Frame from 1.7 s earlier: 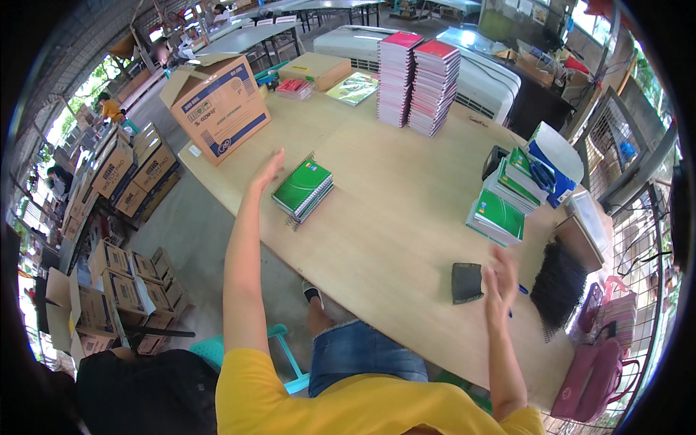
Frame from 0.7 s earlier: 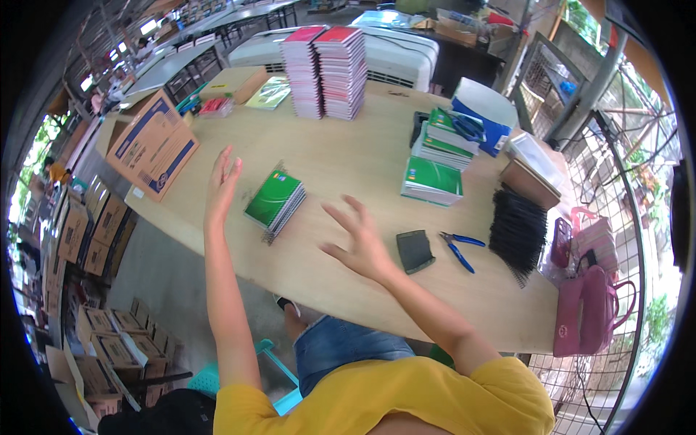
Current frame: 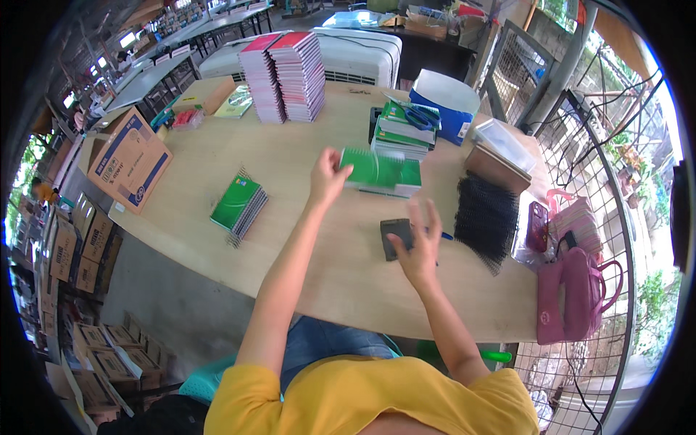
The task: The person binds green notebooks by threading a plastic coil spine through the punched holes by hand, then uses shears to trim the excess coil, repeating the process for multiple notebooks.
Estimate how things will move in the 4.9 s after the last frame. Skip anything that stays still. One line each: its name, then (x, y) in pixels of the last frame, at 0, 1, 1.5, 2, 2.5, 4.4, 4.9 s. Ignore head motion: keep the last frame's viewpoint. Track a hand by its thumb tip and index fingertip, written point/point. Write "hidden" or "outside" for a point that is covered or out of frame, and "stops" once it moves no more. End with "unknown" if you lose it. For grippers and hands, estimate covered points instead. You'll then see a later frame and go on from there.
green notebook: (371, 169) (345, 259) (361, 268) (366, 263) (362, 267) (344, 282) (343, 284)
black spiral coil: hidden hidden hidden hidden (423, 266) hidden (381, 263)
left hand: (352, 169)/(344, 158) (339, 263)/(336, 249) (348, 267)/(347, 263) (352, 264)/(352, 259) (353, 264)/(352, 260) (360, 262)/(345, 253) (367, 265)/(348, 251)
right hand: (394, 235)/(408, 208) (362, 268)/(375, 242) (459, 254)/(461, 243) (474, 251)/(471, 241) (407, 266)/(404, 257) (404, 248)/(387, 231) (396, 246)/(375, 247)

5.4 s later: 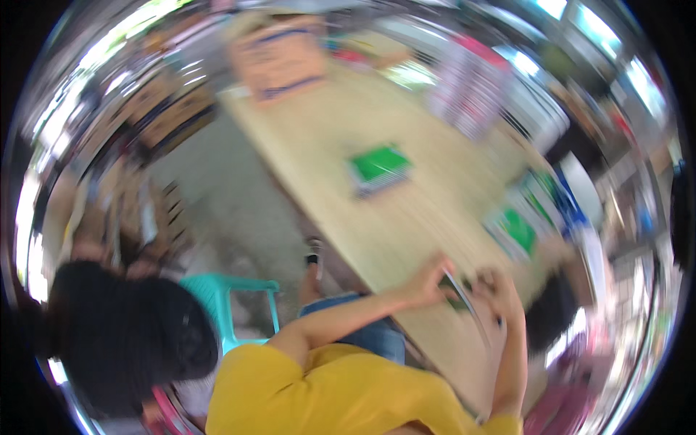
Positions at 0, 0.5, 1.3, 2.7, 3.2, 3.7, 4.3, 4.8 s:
blue-handled cutters: (522, 301) (522, 301) (522, 301) (499, 274) (492, 280) (499, 282) (508, 288) (508, 288)
dark rubber pad: (487, 291) (482, 289) (469, 283) stops
green notebook: (455, 291) (453, 293) (453, 304) (453, 298) (459, 298) (370, 156) (375, 163) (376, 166)
black spiral coil: (474, 313) (473, 310) (464, 310) (470, 295) (476, 291) (366, 139) (371, 147) (375, 147)
left hand: (456, 297)/(450, 274) (454, 286)/(449, 266) (450, 283)/(452, 263) (460, 277)/(466, 242) (458, 269)/(463, 237) (349, 152)/(348, 141) (344, 131)/(353, 132) (372, 152)/(384, 145)
right hand: (481, 291)/(480, 275) (482, 286)/(473, 286) (476, 281)/(467, 278) (495, 285)/(497, 266) (491, 287)/(497, 273) (496, 288)/(509, 278) (481, 250)/(485, 241) (399, 158)/(422, 173)

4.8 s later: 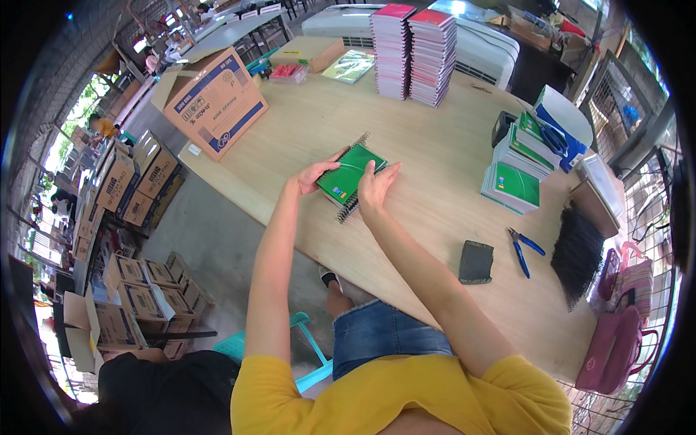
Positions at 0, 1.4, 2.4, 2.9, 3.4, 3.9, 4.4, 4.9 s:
dark rubber pad: (476, 262) (476, 262) (476, 262) (498, 254) (518, 253) stops
green notebook: (517, 185) (517, 185) (517, 185) (512, 186) (505, 268) (492, 280) stops
black spiral coil: (341, 157) (432, 164) (432, 164) hidden hidden hidden hidden hidden
black spiral coil: hidden hidden hidden hidden hidden hidden (548, 292) (532, 296)

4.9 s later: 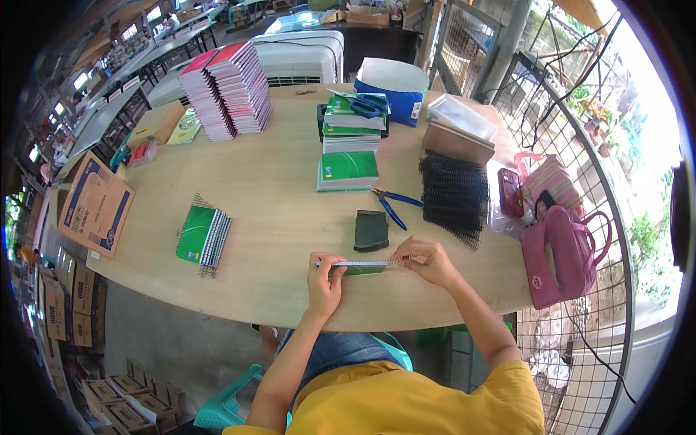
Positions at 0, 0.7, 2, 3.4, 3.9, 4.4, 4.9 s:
blue-handled cutters: (393, 203) (393, 203) (393, 203) (393, 203) (393, 203) (382, 197) (362, 224)
dark rubber pad: (371, 231) (371, 231) (371, 231) (370, 250) (357, 243) (349, 243) (349, 243)
black spiral coil: (411, 260) (394, 260) hidden (370, 280) (370, 262) (353, 248) (355, 256)
left hand: (346, 264)/(342, 262) (342, 265)/(340, 262) (365, 260)/(351, 250) (334, 262)/(329, 250) (338, 256)/(331, 243) (323, 256)/(298, 223) (326, 255)/(294, 220)
right hand: (399, 264)/(393, 256) (384, 268)/(382, 257) (395, 231)/(374, 214) (377, 256)/(364, 246) (368, 251)/(358, 238) (383, 207)/(387, 188) (367, 235)/(362, 210)

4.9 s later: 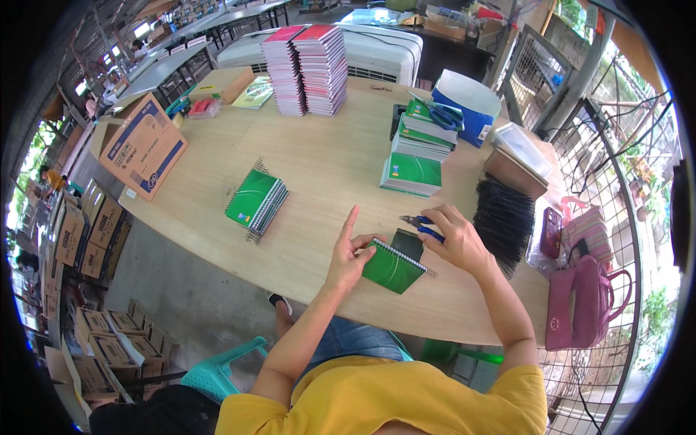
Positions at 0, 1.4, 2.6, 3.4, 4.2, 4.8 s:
blue-handled cutters: (424, 226) (399, 241) (452, 236) stops
dark rubber pad: (408, 245) hidden (407, 241) (406, 225) stops
green notebook: (393, 268) (387, 269) (258, 202) (252, 197) stops
green notebook: (414, 171) (414, 171) (414, 171) (396, 161) (403, 261) (402, 262)
black spiral coil: (402, 256) (397, 256) (265, 208) stops
black spiral coil: hidden hidden hidden hidden (496, 256) (465, 267)
left hand: (377, 248)/(354, 207) (373, 249)/(348, 209) (279, 176)/(286, 172) (381, 161)/(374, 152) (390, 260)/(392, 253) (389, 259)/(391, 253)
right hand: (423, 238)/(424, 213) (405, 248)/(396, 228) (408, 269)/(407, 242) (439, 254)/(454, 226) (482, 257)/(489, 249) (460, 266)/(456, 255)

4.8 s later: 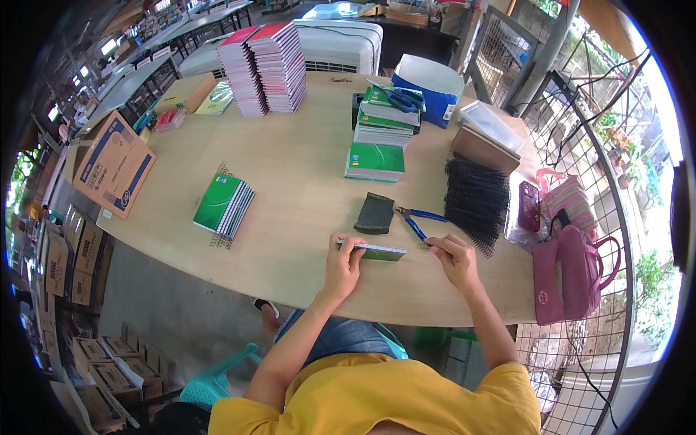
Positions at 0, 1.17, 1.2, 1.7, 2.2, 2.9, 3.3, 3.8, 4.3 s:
blue-handled cutters: (416, 220) (416, 220) (416, 220) (416, 220) (416, 220) (416, 220) (416, 220) (405, 220) (394, 222)
dark rubber pad: (375, 213) (375, 213) (375, 213) (372, 213) (392, 237) (390, 232) (384, 235) (369, 222) (369, 222)
black spiral coil: (440, 249) (412, 252) (412, 252) (408, 249) (405, 266) (396, 251) (387, 257) (372, 244) (373, 242)
left hand: (361, 249)/(362, 243) (350, 247)/(351, 241) (349, 247)/(351, 241) (358, 252)/(348, 241) (368, 256)/(349, 241) (350, 248)/(342, 236) (349, 248)/(346, 237) (343, 245)/(331, 220) (344, 243)/(324, 208)
right hand: (436, 248)/(430, 238) (395, 252)/(395, 244) (394, 252)/(394, 244) (374, 231)/(374, 206) (398, 246)/(388, 238) (387, 239)/(380, 235) (385, 238)/(374, 235) (401, 227)/(406, 204) (395, 232)/(393, 204)

